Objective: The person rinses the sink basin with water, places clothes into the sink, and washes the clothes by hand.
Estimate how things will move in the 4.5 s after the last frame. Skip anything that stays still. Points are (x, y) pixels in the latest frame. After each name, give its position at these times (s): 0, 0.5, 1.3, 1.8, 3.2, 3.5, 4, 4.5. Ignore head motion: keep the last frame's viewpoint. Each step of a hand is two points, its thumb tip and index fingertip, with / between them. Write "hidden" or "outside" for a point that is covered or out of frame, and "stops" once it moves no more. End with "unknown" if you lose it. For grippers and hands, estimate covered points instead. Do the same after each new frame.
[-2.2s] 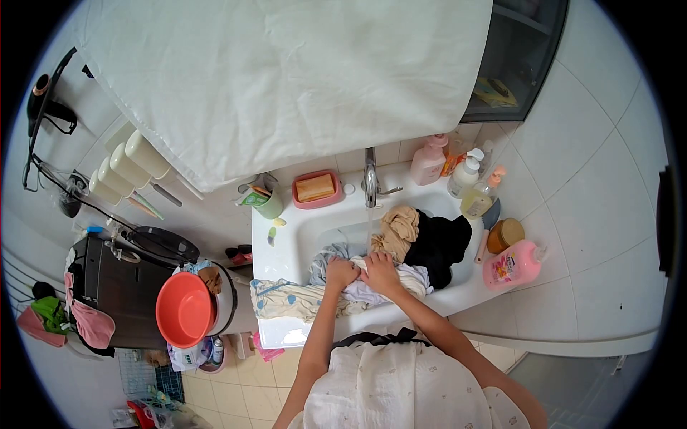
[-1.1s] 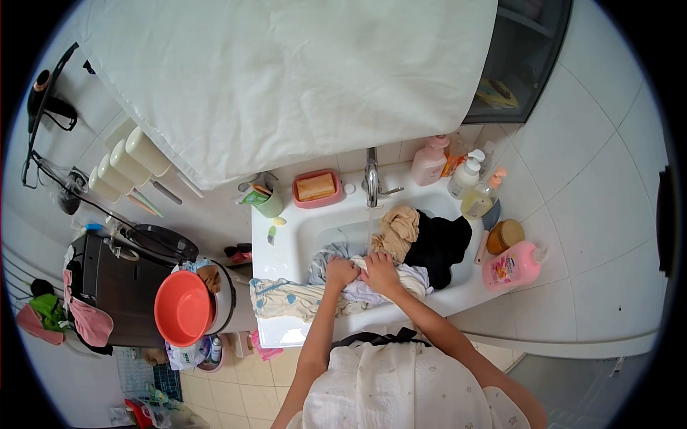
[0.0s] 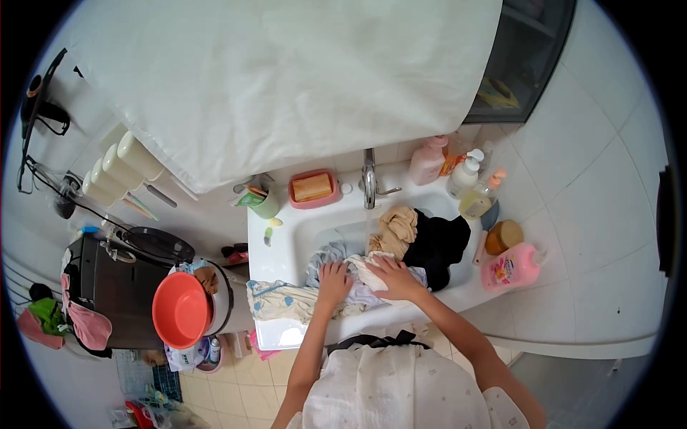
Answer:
cream garment with blue print: (290, 301) (292, 300) (293, 294) (292, 298) (281, 285) (325, 280) (325, 263) (323, 250)
left hand: (349, 277)/(347, 265) (348, 271)/(346, 259) (351, 256)/(347, 243) (350, 266)/(346, 252) (304, 271)/(304, 271) (379, 277)/(378, 273) (349, 287)/(338, 261) (343, 276)/(338, 245)
right hand: (376, 291)/(370, 263) (373, 288)/(366, 261) (367, 282)/(364, 255) (369, 282)/(368, 256) (363, 309)/(356, 297) (366, 307)/(361, 295) (365, 307)/(355, 293) (355, 297)/(347, 281)

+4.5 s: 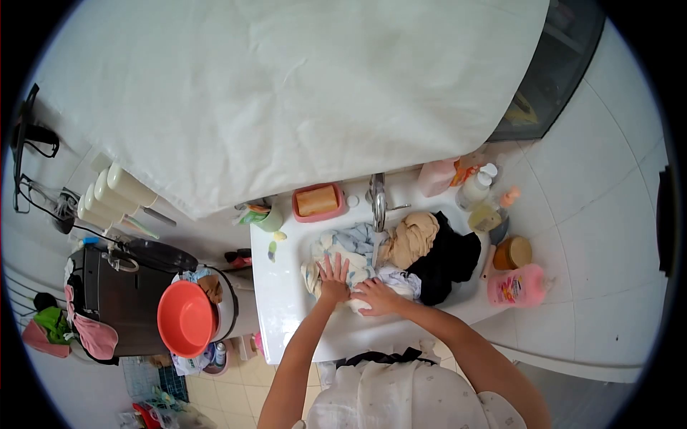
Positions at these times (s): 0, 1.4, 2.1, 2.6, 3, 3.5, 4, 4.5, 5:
light blue garment: (357, 240) (357, 240) (347, 250) (347, 267) (350, 286) (353, 282) (368, 286) (372, 298) (376, 306)
cream garment with blue print: (331, 272) (352, 364) (369, 377) (374, 386) stops
pale lavender garment: (399, 281) (399, 281) (399, 281) (399, 281) (406, 304) (400, 315) (408, 312) (395, 307) (395, 307)
left hand: (350, 289)/(345, 259) (354, 306)/(354, 299) (357, 273)/(354, 267) (331, 294)/(329, 290) (349, 314)/(346, 307) (352, 306)/(349, 300) (371, 303)/(369, 281) (370, 319)/(369, 290) (381, 330)/(369, 290)
right hand: (362, 312)/(354, 297) (368, 305)/(367, 296) (371, 304)/(369, 300) (371, 303)/(371, 296) (366, 291)/(371, 277) (392, 324)/(402, 318) (394, 324)/(397, 307) (397, 316)/(396, 295) (398, 320)/(394, 310)

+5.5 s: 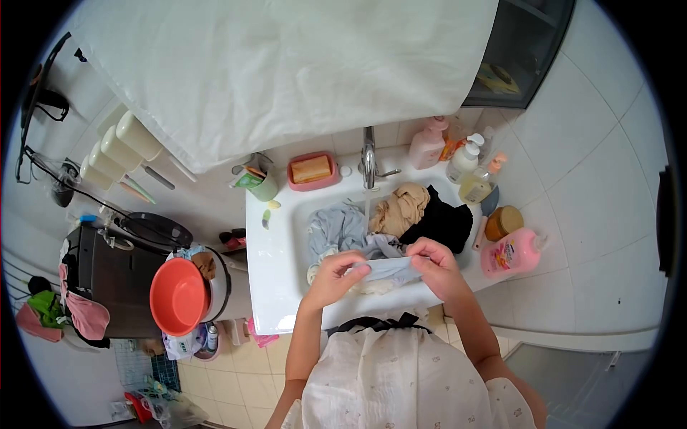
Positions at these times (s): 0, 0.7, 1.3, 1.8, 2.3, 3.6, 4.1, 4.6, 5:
light blue garment: (378, 267) (382, 289) (384, 291) (381, 286) (374, 292) (340, 259) (341, 253) (340, 241) (336, 239)
left hand: (369, 272)/(366, 272) (363, 286)/(360, 285) (367, 300)/(339, 284) (348, 292)/(338, 271) (372, 290)/(374, 285) (326, 264)/(338, 241) (326, 243)/(333, 238) (324, 196)/(337, 192) (322, 189)/(334, 186)
right hand: (410, 261)/(407, 262) (418, 277)/(418, 275) (407, 274)/(405, 272) (412, 258)/(406, 262) (388, 272)/(392, 269) (368, 198)/(364, 199) (352, 227)/(349, 230) (316, 174)/(316, 171) (304, 186)/(307, 182)

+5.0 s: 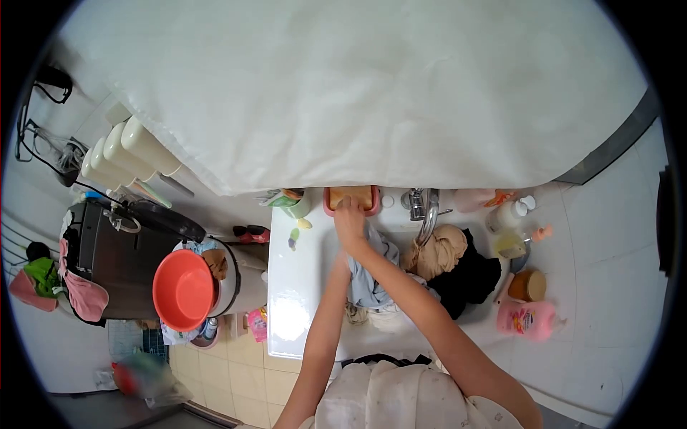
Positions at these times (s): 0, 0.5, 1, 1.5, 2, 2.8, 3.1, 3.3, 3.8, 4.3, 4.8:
light blue garment: (367, 277) (360, 272) (395, 322) (402, 338) (394, 307) (406, 331) (410, 355) (399, 334) (393, 317) (397, 324) (425, 364)
left hand: (361, 221)/(375, 219) (348, 237)/(361, 236) (381, 312)/(384, 312) (411, 333)/(410, 333) (397, 322)/(404, 334) (395, 330)/(402, 337) (387, 338)/(397, 348) (389, 338)/(393, 354) (395, 338)/(399, 356) (401, 337)/(406, 353) (407, 342)/(418, 351)
right hand: (342, 213)/(346, 207) (362, 223)/(360, 219) (413, 309)/(407, 304) (415, 324)/(418, 329) (405, 323)/(409, 332) (417, 311)/(423, 327) (425, 328)/(433, 347) (404, 354)/(418, 363) (407, 340)/(413, 351) (415, 337)/(423, 346) (448, 331)/(446, 350)

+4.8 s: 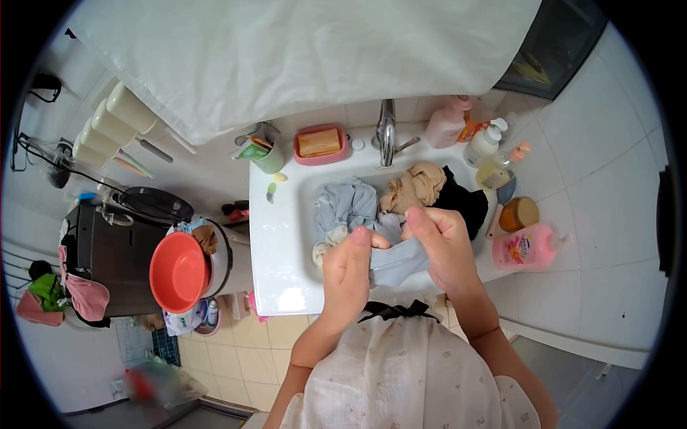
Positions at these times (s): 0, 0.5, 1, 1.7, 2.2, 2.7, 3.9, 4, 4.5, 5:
light blue garment: (393, 261) (398, 264) (398, 282) (401, 254) (400, 253) (398, 257) (402, 268) (400, 265) (360, 219) (352, 213)
left hand: (363, 231)/(383, 249) (385, 253)/(394, 255) (372, 297)/(374, 288) (344, 250)/(348, 240) (354, 249)/(346, 226) (349, 259)/(348, 233) (373, 251)/(380, 254) (377, 242)/(385, 248) (369, 229)/(381, 256) (367, 227)/(380, 252)
right hand: (408, 211)/(416, 245) (414, 223)/(431, 249) (445, 289)/(451, 279) (447, 252)/(460, 249) (453, 250)/(455, 232) (447, 249)/(447, 237) (439, 236)/(431, 237) (430, 233)/(426, 235) (383, 223)/(391, 242) (380, 230)/(388, 248)

